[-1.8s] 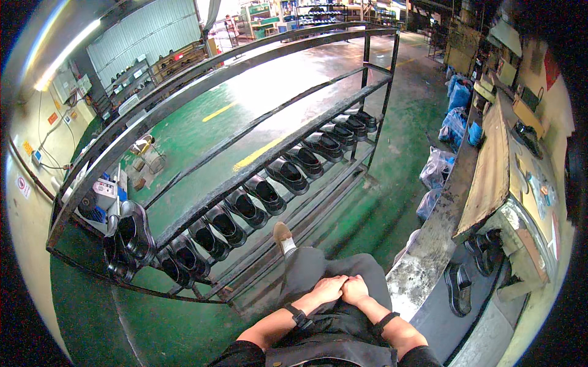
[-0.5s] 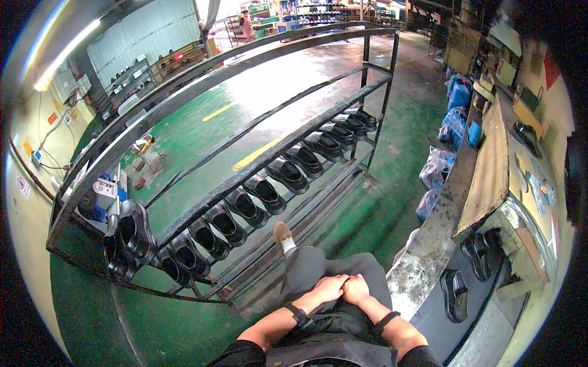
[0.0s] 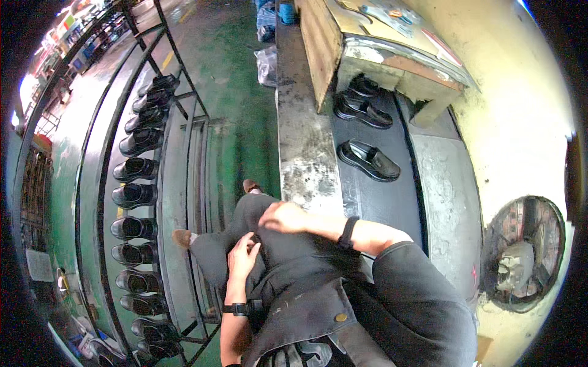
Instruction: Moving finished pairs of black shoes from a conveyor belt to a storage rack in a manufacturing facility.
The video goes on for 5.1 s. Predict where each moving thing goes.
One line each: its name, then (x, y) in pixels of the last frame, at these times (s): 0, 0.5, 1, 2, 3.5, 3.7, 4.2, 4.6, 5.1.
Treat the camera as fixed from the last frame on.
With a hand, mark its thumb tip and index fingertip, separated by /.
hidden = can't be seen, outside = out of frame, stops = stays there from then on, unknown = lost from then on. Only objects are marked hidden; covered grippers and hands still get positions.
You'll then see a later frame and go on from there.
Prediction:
black leather shoe: (363, 112) (363, 112) (369, 123) (343, 168) (235, 233) (165, 264) (92, 324) (96, 322) (93, 329)
black leather shoe: (368, 161) (368, 161) (368, 161) (360, 204) (276, 254) (215, 261) (84, 299) stops
left hand: (259, 245)/(251, 234) (259, 252)/(255, 244) (258, 249)/(254, 244) (254, 225)/(253, 218) (255, 266)/(250, 265) (203, 284)/(199, 283) (91, 314)/(89, 313) (99, 316)/(86, 311) (106, 326)/(97, 319)
right hand: (268, 227)/(263, 224) (368, 135)/(369, 123) (373, 136)/(375, 138) (365, 187)/(366, 181) (258, 252)/(252, 250) (220, 257)/(205, 255) (267, 258)/(260, 257) (274, 246)/(270, 245) (271, 241)/(267, 240)

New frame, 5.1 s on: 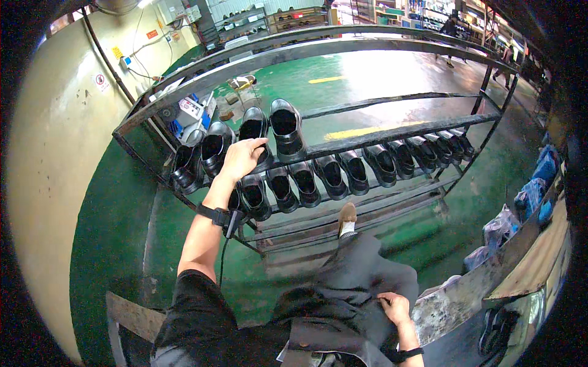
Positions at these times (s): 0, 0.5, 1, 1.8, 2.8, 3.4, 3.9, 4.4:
left hand: (262, 151)/(266, 140) (262, 148)/(265, 143) (268, 149)/(271, 139) (376, 285)/(377, 283) stops
right hand: (381, 300)/(380, 297) (382, 297)/(381, 294) (383, 296)/(381, 293) (366, 291)/(367, 290) stops

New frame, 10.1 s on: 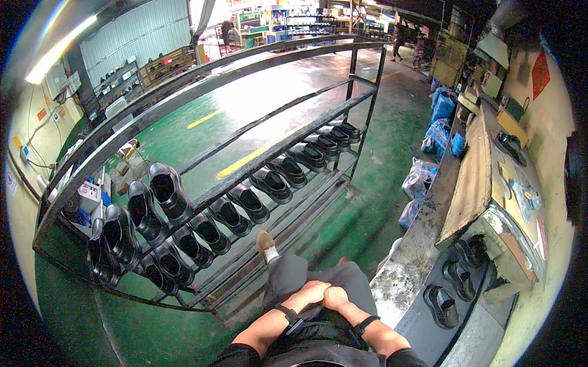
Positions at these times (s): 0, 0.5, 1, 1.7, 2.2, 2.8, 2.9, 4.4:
black leather shoe: (458, 281) (458, 281) (458, 281) (458, 281) (458, 281) (468, 286) (465, 290) (384, 287)
black leather shoe: (440, 306) (440, 306) (440, 306) (440, 306) (440, 306) (440, 306) (440, 306) (367, 318)
left hand: (329, 290)/(329, 289) (326, 291)/(329, 287) (327, 291)/(329, 287) (324, 287)/(330, 285) (314, 289)/(322, 285) (311, 292)/(316, 287) (311, 292)/(316, 287) (336, 279)/(344, 268)
right hand: (323, 300)/(326, 299) (322, 300)/(324, 298) (322, 300)/(323, 299) (320, 297)/(319, 296) (420, 284)/(420, 282) (448, 303)/(448, 305) (445, 307)/(445, 308) (365, 308)/(365, 306)

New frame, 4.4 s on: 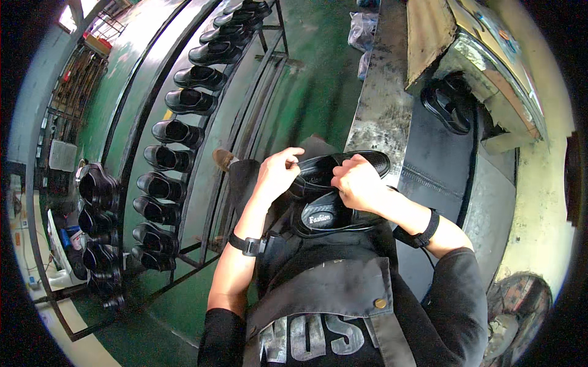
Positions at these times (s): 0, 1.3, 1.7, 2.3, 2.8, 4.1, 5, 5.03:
black leather shoe: (335, 171) (170, 92) (111, 128) (114, 135) (119, 137) stops
black leather shoe: (338, 216) (214, 96) (119, 96) (122, 96) (124, 93) (136, 98) stops
left hand: (295, 168)/(300, 151) (196, 125)/(188, 119) (115, 114)/(102, 114) (125, 126)/(120, 121) (144, 97)/(130, 81) (292, 188)/(292, 184) stops
right hand: (345, 190)/(344, 189) (312, 141)/(303, 137) (330, 202)/(324, 202) (328, 199)/(324, 200) (328, 200)/(323, 200) (300, 186)/(299, 183) (301, 195)/(305, 191) (300, 196)/(305, 190)

